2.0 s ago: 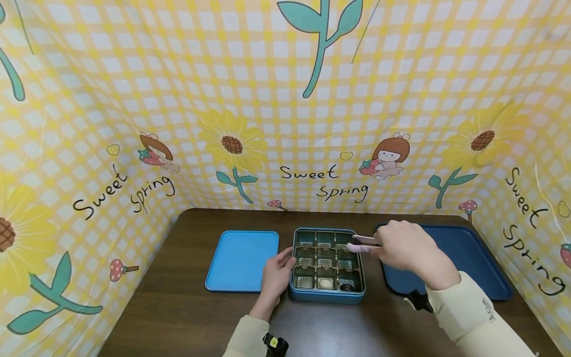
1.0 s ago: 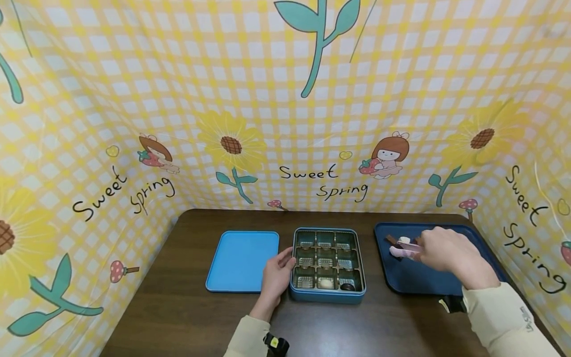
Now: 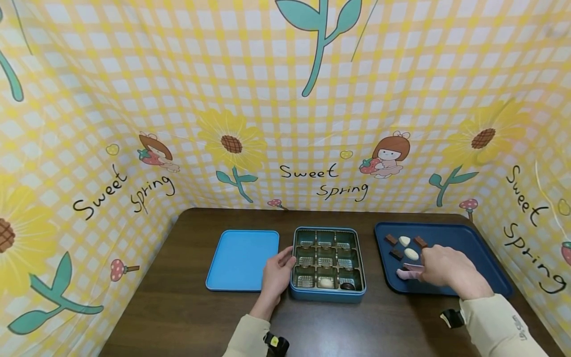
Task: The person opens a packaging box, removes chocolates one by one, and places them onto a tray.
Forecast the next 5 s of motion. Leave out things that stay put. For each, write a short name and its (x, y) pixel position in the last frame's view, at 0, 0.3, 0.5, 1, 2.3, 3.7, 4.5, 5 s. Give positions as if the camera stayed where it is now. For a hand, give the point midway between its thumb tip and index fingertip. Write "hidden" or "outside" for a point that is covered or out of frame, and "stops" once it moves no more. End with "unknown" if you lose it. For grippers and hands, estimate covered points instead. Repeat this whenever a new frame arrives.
pink tongs: (414, 271) (413, 270) (413, 269) (405, 243) (337, 278) (326, 279) (331, 276) (339, 270)
right hand: (411, 274) (410, 275) (410, 275) (398, 253) (337, 280) (320, 282) (329, 279) (337, 273)

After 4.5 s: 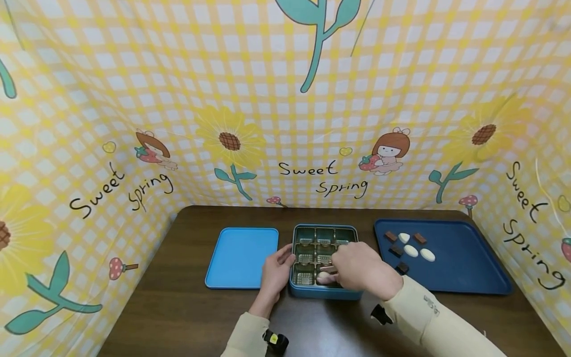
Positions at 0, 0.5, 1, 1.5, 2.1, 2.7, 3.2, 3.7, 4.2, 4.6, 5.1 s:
pink tongs: (330, 274) (339, 267) (348, 255) (367, 246) (404, 240) (433, 252) (432, 265) (429, 270) (430, 266) (415, 249) (377, 262)
white oval chocolate: (323, 277) (326, 269) (334, 256) (353, 247) (388, 240) (419, 251) (417, 264) (416, 269) stops
right hand: (328, 276) (336, 271) (346, 261) (364, 254) (400, 252) (428, 258) (426, 270) (426, 273) (425, 270) (411, 261) (373, 271)

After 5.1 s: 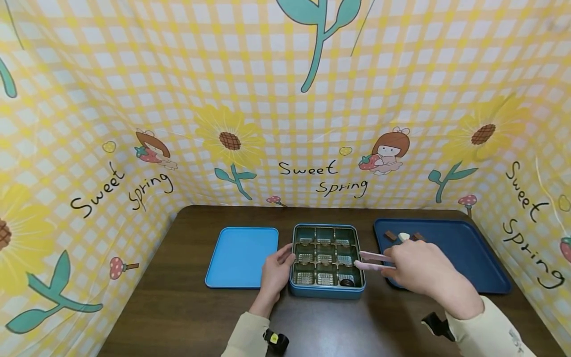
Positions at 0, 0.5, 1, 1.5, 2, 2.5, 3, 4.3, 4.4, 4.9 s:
pink tongs: (377, 262) (361, 276) (352, 277) (348, 279) (346, 278) (348, 278) (354, 271) (387, 248) (393, 246) (426, 244)
dark oval chocolate: (347, 283) (347, 283) (347, 283) (347, 283) (345, 279) (345, 278) (346, 270) (374, 245) (381, 243) (413, 240)
right hand: (373, 270) (362, 280) (354, 276) (350, 276) (346, 276) (347, 277) (354, 270) (385, 257) (391, 256) (423, 253)

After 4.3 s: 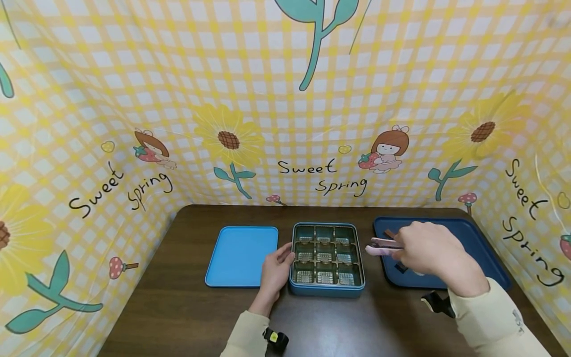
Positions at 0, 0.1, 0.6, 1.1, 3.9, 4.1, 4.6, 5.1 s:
pink tongs: (386, 247) (392, 245) (425, 242) (447, 256) (449, 264) (438, 254) (396, 258) (375, 274)
dark oval chocolate: (374, 244) (380, 242) (413, 238) (434, 252) (435, 266) stops
right hand: (384, 256) (391, 254) (423, 251) (442, 261) (441, 268) (429, 258) (386, 268) (369, 287)

